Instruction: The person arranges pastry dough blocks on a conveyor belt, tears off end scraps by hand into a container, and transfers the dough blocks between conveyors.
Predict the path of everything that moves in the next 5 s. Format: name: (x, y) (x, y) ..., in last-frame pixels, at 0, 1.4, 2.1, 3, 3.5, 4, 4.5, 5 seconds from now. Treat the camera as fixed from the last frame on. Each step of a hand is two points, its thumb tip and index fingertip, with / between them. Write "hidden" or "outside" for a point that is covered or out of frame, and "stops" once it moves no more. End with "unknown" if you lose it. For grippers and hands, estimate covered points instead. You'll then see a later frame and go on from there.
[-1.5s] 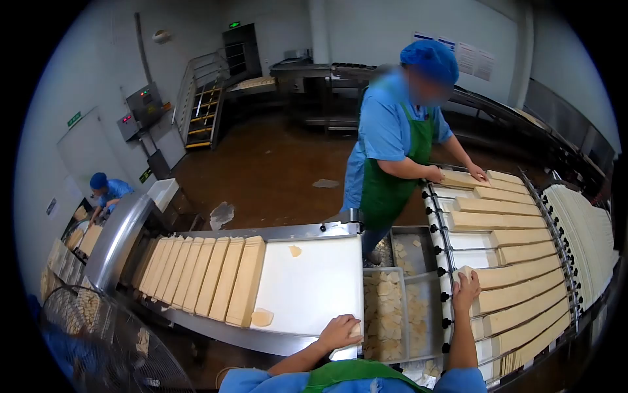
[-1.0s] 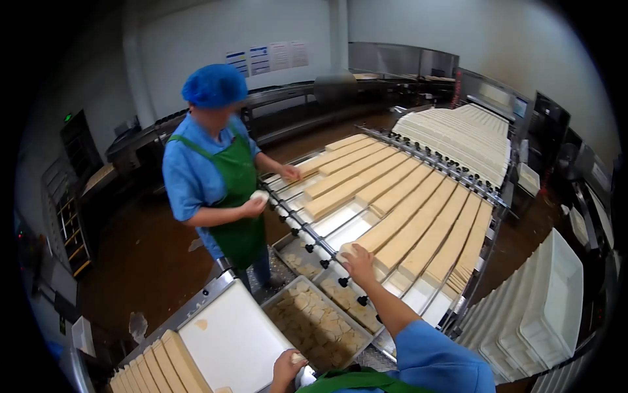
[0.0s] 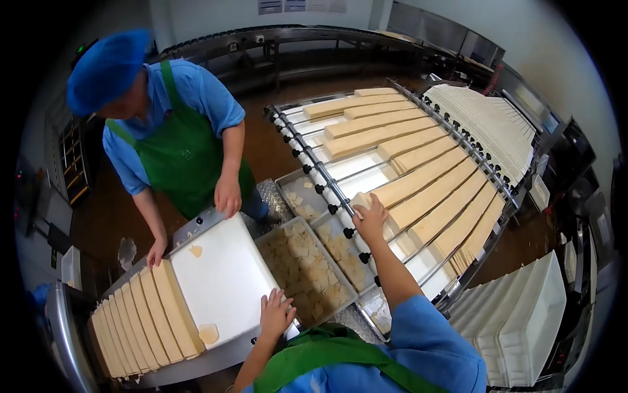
long pastry dough block: (162, 316) (162, 316) (158, 308) (175, 299) (252, 252) (341, 184) (360, 179) (372, 177)
left hand: (294, 310)/(290, 300) (239, 326)/(233, 317) (198, 341)/(176, 345) (206, 335)/(184, 333) (243, 291)/(221, 277) (309, 213)/(300, 184) (326, 199)/(321, 176) (344, 196)/(340, 176)
right hand: (356, 216)/(355, 208) (363, 213)/(359, 206) (222, 279)/(215, 269) (173, 269)/(180, 248) (272, 220)/(294, 206) (372, 165)/(382, 171) (388, 166)/(390, 170) (375, 167)/(378, 160)

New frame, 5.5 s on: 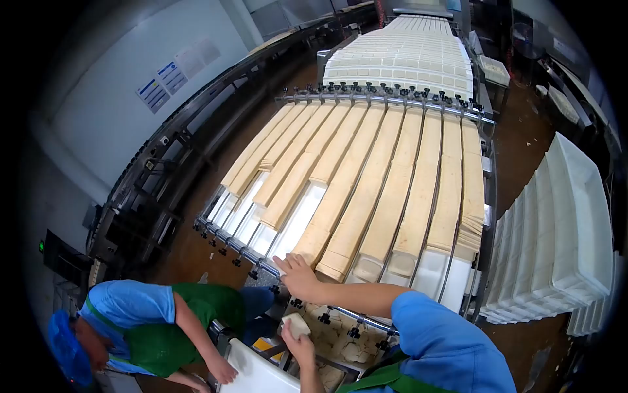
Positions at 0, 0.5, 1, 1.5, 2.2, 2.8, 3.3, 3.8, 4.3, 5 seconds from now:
long pastry dough block: outside outside outside outside outside (264, 391) (421, 346) (453, 309) (462, 284) (450, 288)
left hand: (302, 334)/(289, 319) (321, 386)/(317, 379) outside outside outside outside (386, 392)/(393, 390) (428, 373)/(442, 369) (440, 341)/(449, 332) (362, 364)/(350, 357)
right hand: (287, 283)/(287, 279) (288, 289)/(285, 284) (292, 384)/(289, 385) outside outside (250, 365)/(254, 344) (447, 276)/(462, 262) (457, 251)/(465, 241) (461, 236)/(473, 216) (435, 245)/(447, 223)

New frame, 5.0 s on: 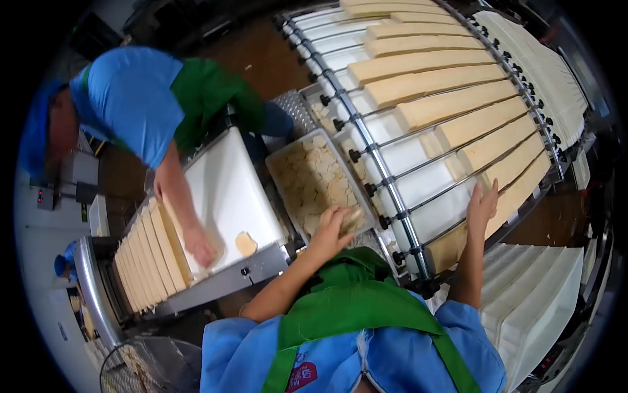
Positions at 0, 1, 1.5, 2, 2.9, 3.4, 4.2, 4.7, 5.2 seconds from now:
long pastry dough block: (469, 231) (481, 225) stops
long pastry dough block: (168, 248) (179, 237) (179, 231) (182, 235) (315, 195) (432, 223) (461, 202) stops
left hand: (351, 231)/(348, 214) (193, 274)/(178, 281) (194, 263)/(178, 270) (194, 261)/(180, 269) (275, 234)/(259, 204) (390, 266)/(404, 239) (349, 209)/(350, 177) (305, 220)/(291, 198) (190, 267)/(180, 268)
right hand: (482, 188)/(499, 184) (252, 202)/(249, 196) (179, 219)/(177, 200) (155, 215)/(156, 198) (366, 162)/(400, 160) (473, 187)/(479, 192) (418, 229)/(414, 224) (421, 222)/(419, 217) (330, 228)/(322, 221)

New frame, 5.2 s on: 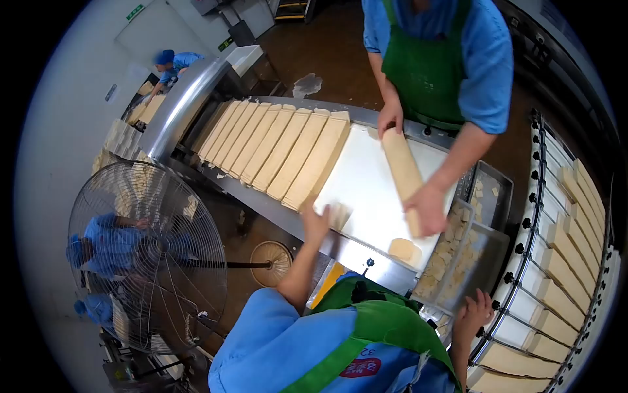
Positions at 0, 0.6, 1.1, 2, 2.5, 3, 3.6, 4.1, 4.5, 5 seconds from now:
long pastry dough block: (317, 160) (329, 161) (332, 166) (427, 212) (493, 323) (507, 331) (518, 337) (530, 342) stops
small dough scrap: hidden hidden hidden hidden hidden hidden (502, 332) (502, 313) hidden hidden
left hand: (330, 208)/(318, 196) (317, 204)/(296, 187) (322, 206)/(299, 188) (386, 224)/(385, 196) (472, 327)/(497, 304) (488, 339)/(510, 320) (496, 343)/(514, 326) (495, 317)/(512, 304) (466, 290)/(476, 268) (329, 214)/(319, 202)
right hand: (467, 308)/(468, 300) (368, 196)/(369, 184) (330, 127)/(341, 113) (465, 203)/(488, 213) (527, 331)/(523, 340) (535, 339)/(533, 344) (536, 346)/(539, 348) (503, 330)/(508, 324) (505, 326)/(509, 323) (479, 290)/(483, 282)

